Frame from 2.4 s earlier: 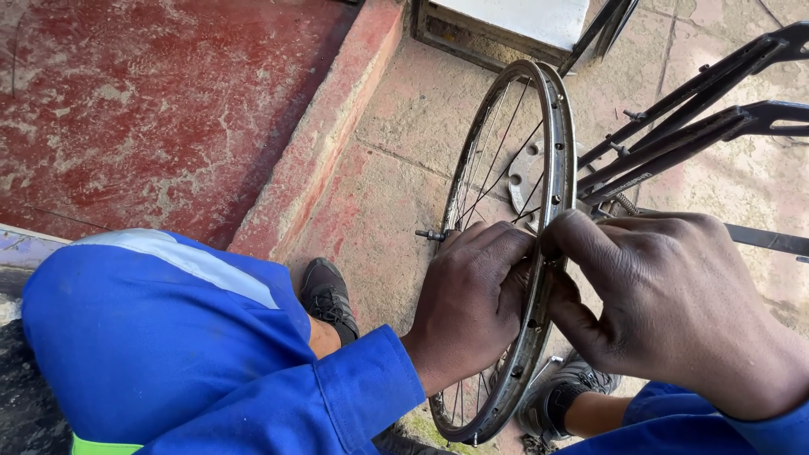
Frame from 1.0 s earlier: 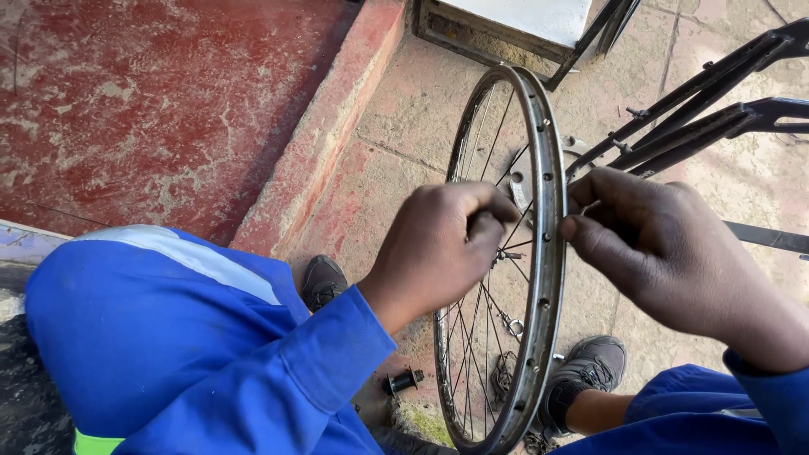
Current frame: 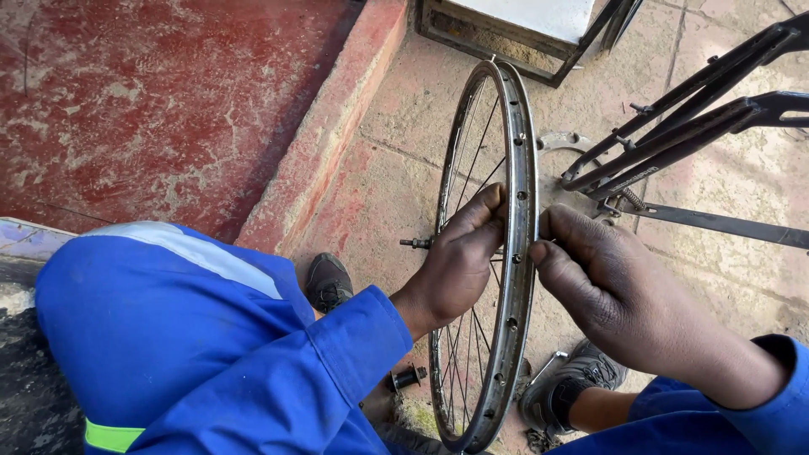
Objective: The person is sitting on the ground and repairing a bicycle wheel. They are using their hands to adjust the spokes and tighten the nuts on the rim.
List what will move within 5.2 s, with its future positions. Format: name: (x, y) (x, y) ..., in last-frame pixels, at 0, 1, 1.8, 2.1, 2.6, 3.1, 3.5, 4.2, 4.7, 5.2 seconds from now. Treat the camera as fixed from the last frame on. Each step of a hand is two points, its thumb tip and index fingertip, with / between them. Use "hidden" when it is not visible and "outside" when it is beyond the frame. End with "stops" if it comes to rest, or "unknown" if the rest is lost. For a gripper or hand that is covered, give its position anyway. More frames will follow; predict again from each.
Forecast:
spoked bicycle wheel: (485, 250) (483, 248) (475, 249) (474, 253) stops
left hand: (502, 218)/(533, 219) (474, 219)/(514, 214) (489, 224)/(538, 229) (509, 238)/(542, 223) (522, 251)/(522, 256) (521, 251)/(528, 250) (525, 255)/(530, 255) (538, 278)/(542, 276) (540, 284)/(550, 271) (542, 286)/(552, 275)
right hand: (538, 253)/(535, 277) (533, 243)/(538, 278) (535, 250)/(531, 278) (540, 253)/(518, 261) (632, 233)/(587, 223) (604, 187)/(592, 210) (604, 194)/(562, 185) (554, 233)/(562, 228) (558, 246)/(553, 243) (559, 250)/(557, 239)

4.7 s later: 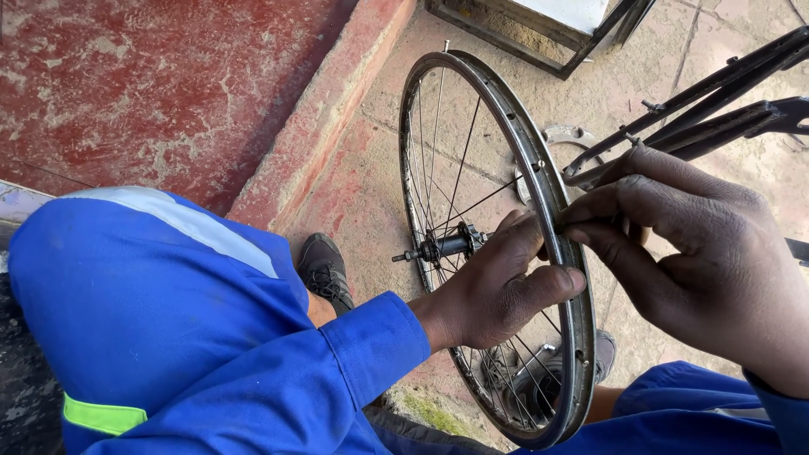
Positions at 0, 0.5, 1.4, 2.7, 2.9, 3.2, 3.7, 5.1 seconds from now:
spoked bicycle wheel: (493, 246) (496, 246) (497, 247) (502, 257) stops
left hand: (571, 278)/(576, 266) (572, 281)/(577, 270) (576, 288)/(583, 275) (574, 323)/(590, 281) (577, 324)/(588, 280) (578, 327)/(589, 281) (578, 335)/(585, 286) (580, 333)/(595, 283)
right hand: (589, 240)/(586, 236) (590, 244)/(591, 232) (599, 254)/(590, 246) (598, 291)/(596, 272) (591, 294)/(601, 286) (592, 293)/(600, 283) (603, 299)/(597, 285) (597, 297)/(596, 291)

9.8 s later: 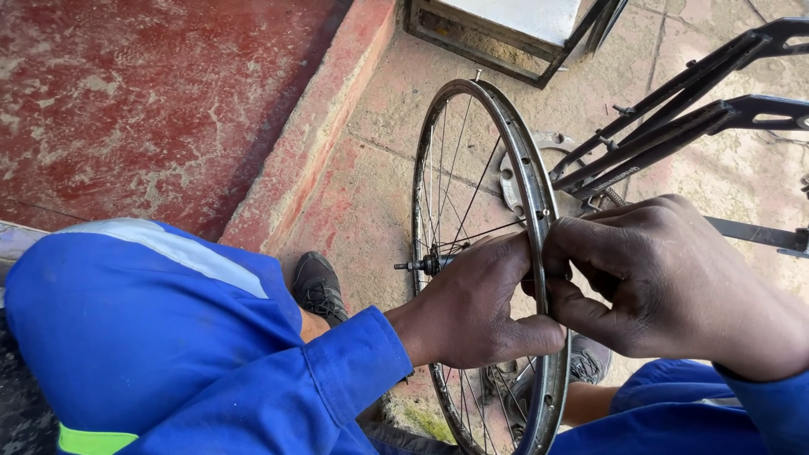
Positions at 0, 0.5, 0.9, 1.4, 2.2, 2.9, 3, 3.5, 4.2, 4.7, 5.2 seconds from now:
spoked bicycle wheel: (489, 267) (493, 267) (490, 267) (492, 270) (480, 196) (444, 171) (447, 174) (449, 158) (438, 150) (440, 149) (448, 146)
left hand: (552, 334)/(565, 282) (554, 336)/(570, 283) (554, 334)/(565, 281) (558, 340)/(581, 288) (465, 176)/(448, 151) (446, 114)/(452, 56) (451, 98)/(442, 72) (451, 80)/(505, 41) (478, 116)/(471, 113) (480, 110)/(466, 111) (478, 105)/(467, 105)
right hand: (554, 298)/(556, 290) (563, 295)/(566, 290) (557, 295)/(565, 290) (570, 302)/(565, 297) (593, 224)/(597, 216) (550, 271)/(556, 262) (543, 274)/(551, 267) (490, 212)/(489, 207) (454, 167)/(446, 180) (453, 177)/(442, 167) (449, 219)/(447, 208)

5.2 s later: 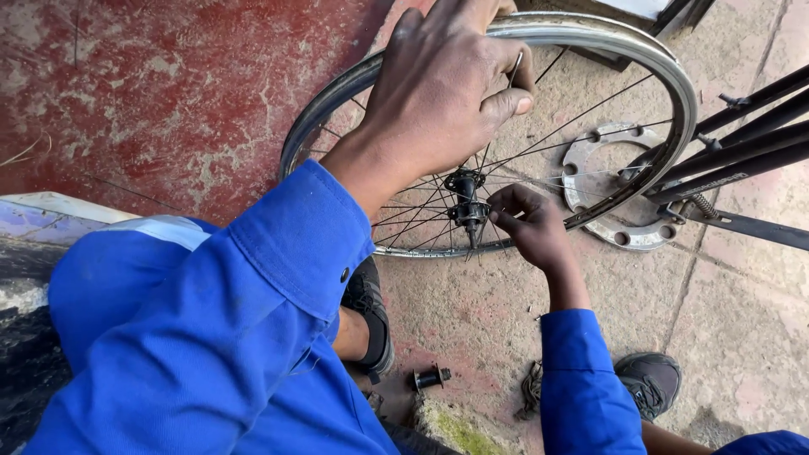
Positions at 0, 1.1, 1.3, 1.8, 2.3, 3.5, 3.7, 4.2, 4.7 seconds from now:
left hand: (524, 95)/(509, 95) (520, 93)/(506, 91) (519, 92)/(506, 92) (518, 88)/(505, 89) (519, 90)/(503, 91) (515, 89)/(502, 88) (515, 84)/(503, 78) stops
right hand: (493, 219)/(491, 206) (493, 216)/(487, 208) (490, 216)/(487, 215) (488, 216)/(483, 217) (492, 223)/(489, 220) (520, 286)/(511, 282) (554, 259)/(549, 255) (629, 181)/(713, 136) (610, 158)/(704, 129)

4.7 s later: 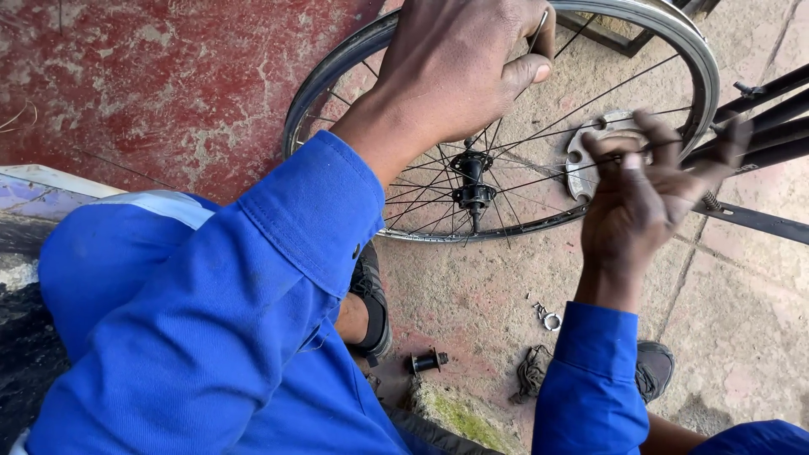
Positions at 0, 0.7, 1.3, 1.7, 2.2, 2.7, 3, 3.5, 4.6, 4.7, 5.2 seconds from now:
spoked bicycle wheel: (493, 128) (501, 132) (504, 131) (503, 130) (504, 131) (504, 131) (505, 131) (502, 129) (520, 140) (522, 140) (522, 155)
left hand: (540, 57)/(531, 57) (547, 62)/(539, 58) (547, 60)/(538, 58) (545, 62)/(538, 58) (547, 60)/(539, 59) (548, 62)/(540, 58) (549, 61)/(542, 58) (572, 82)/(534, 71) (531, 57)/(573, 25) (529, 55)/outside (522, 105)/(488, 58)
right hand: (631, 146)/(734, 118) (511, 201)/(513, 189) (503, 197)/(516, 190) (500, 196)/(516, 191) (499, 195)/(515, 192) (495, 195)/(516, 193) (492, 194)/(515, 193) (516, 169)/(514, 129) (594, 145)/(554, 170) (599, 148)/(551, 181) (600, 148)/(561, 180)

